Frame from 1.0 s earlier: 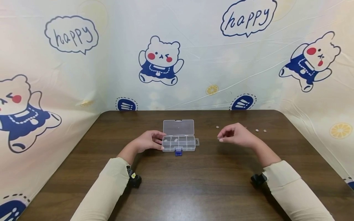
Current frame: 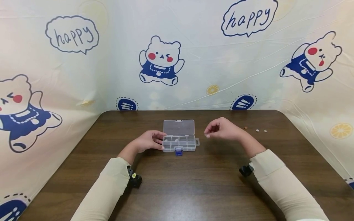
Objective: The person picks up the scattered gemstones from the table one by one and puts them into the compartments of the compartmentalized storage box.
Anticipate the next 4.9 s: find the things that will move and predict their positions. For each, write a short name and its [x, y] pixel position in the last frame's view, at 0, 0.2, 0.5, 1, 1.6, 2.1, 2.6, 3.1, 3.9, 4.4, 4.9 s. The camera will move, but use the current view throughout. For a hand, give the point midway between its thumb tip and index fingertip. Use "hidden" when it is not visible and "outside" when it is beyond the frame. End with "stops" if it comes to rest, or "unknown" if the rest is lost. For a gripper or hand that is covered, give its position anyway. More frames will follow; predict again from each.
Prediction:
pale translucent gemstone: [206, 135] [204, 133] [201, 131] [196, 130] [188, 131] [184, 134] [184, 136] hidden hidden hidden hidden
right hand: [201, 136] [199, 135] [196, 132] [192, 131] [184, 132] [180, 134] [180, 137] [180, 137] [182, 135] [185, 133] [189, 134]

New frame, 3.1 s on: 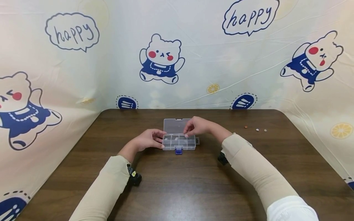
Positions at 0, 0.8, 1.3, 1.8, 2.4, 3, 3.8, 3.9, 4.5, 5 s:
right hand: [180, 136] [182, 134] [185, 132] [189, 133] [195, 133] [202, 134] [217, 132] [219, 132] [230, 128] [242, 125]

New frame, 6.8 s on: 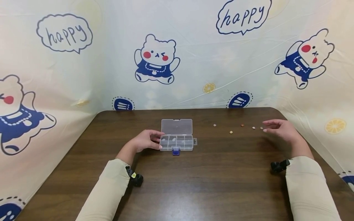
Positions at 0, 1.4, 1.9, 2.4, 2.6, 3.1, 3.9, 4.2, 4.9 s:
grey gemstone: [262, 128] [262, 128] [260, 128] [261, 128] [260, 128] [257, 128] [254, 130] [253, 129] [245, 130]
right hand: [258, 126] [256, 129] [256, 131] [257, 130] [256, 129] [253, 129] [250, 132] [249, 131] [242, 131]

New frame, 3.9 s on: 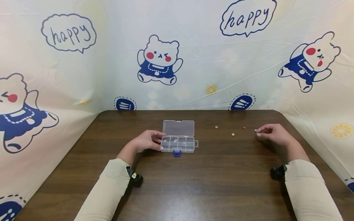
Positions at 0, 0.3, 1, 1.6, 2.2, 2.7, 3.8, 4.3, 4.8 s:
grey gemstone: [257, 133] [256, 132] [248, 133] [241, 134] [232, 136] [225, 135] [210, 134] [205, 133] [199, 131]
right hand: [253, 134] [252, 134] [244, 134] [237, 135] [228, 137] [221, 136] [206, 135] [200, 134] [195, 132]

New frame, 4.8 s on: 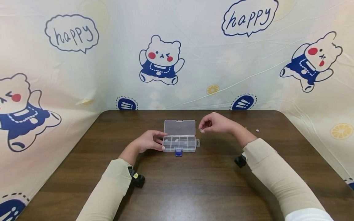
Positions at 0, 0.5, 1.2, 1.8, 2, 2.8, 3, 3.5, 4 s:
grey gemstone: [201, 131] [195, 130] [191, 136] hidden hidden hidden hidden hidden hidden
right hand: [196, 132] [190, 132] [187, 138] [188, 137] [190, 135] [195, 134] [196, 133] [200, 132] [207, 132]

